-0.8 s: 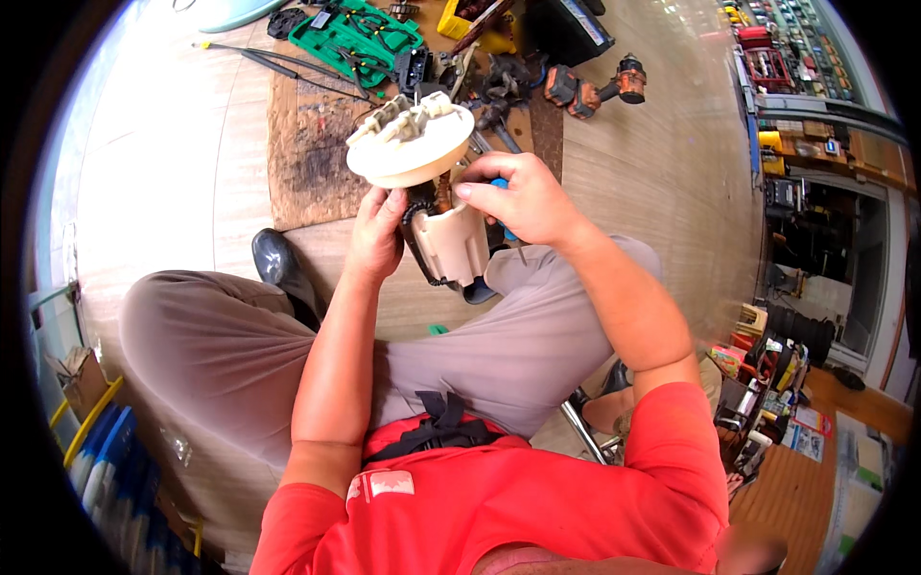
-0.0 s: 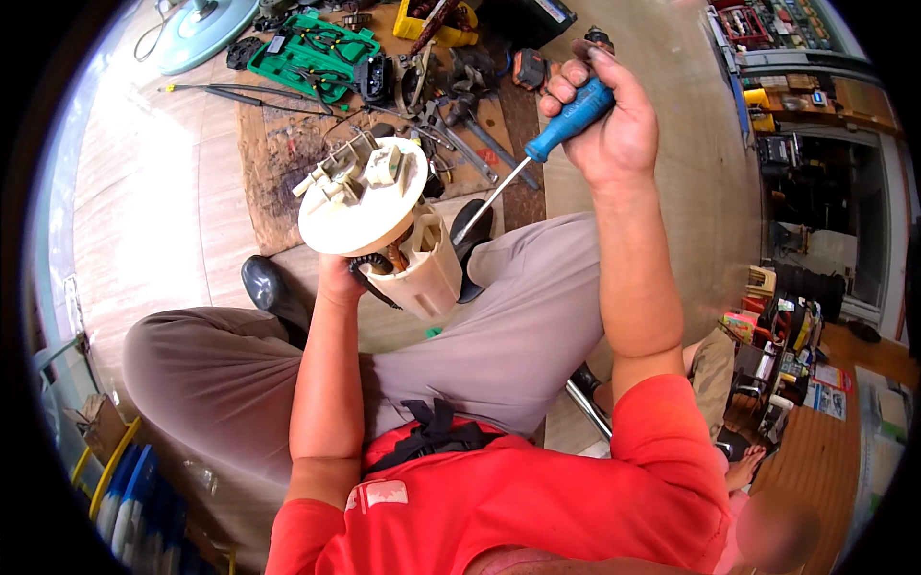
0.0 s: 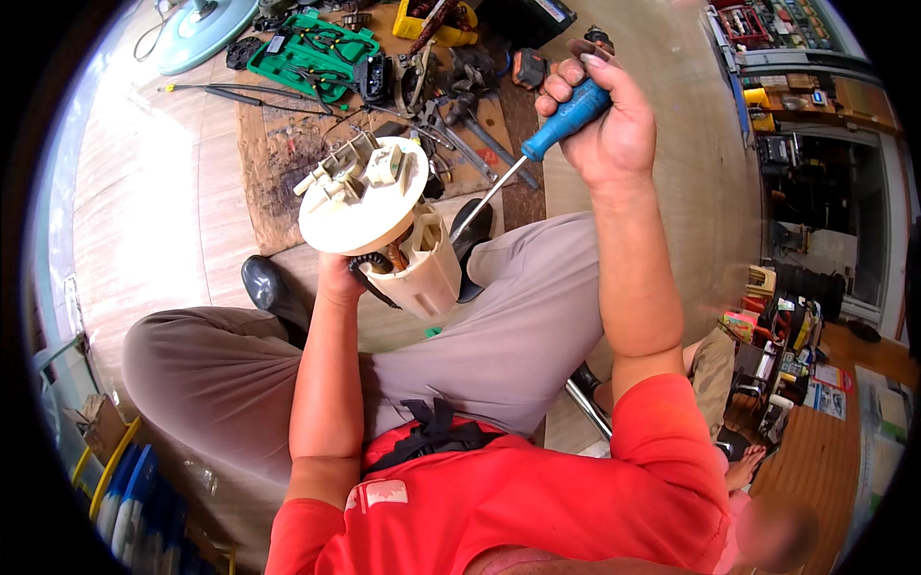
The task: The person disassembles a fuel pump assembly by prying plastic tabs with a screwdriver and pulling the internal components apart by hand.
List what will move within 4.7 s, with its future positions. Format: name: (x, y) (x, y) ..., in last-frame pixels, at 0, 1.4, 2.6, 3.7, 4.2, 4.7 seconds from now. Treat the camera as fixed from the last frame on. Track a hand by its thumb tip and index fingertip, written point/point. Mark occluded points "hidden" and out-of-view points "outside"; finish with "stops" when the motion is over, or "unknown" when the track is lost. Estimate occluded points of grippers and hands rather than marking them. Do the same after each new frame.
white plastic fuel pump assembly: (389, 230) (391, 213) (371, 277) (391, 269) (383, 271) (379, 269)
blue-handled screwdriver: (535, 148) (524, 148) (553, 172) (546, 174) (547, 176) (537, 168)
left hand: (343, 227)/(360, 198) (357, 214)/(369, 188) (303, 244)/(345, 218) (341, 229)/(374, 212) (308, 237)/(352, 211) (305, 237)/(351, 204)
right hand: (600, 56)/(574, 43) (587, 81)/(593, 57) (607, 80)/(589, 58) (591, 82)/(570, 58) stops

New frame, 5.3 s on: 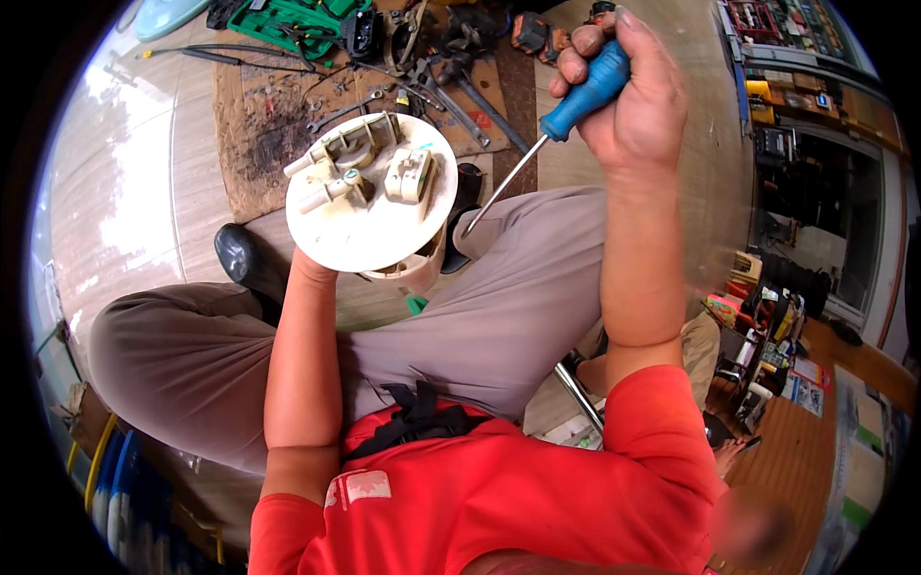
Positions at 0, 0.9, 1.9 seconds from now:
white plastic fuel pump assembly: (377, 206) (404, 201) (383, 182)
blue-handled screwdriver: (555, 126) (514, 136) (453, 127)
left hand: (307, 167)/(347, 139) (368, 189)/(395, 166) (338, 165)/(370, 152)
right hand: (633, 24)/(614, 29) (576, 13)/(561, 25) (464, 79)/(504, 51)

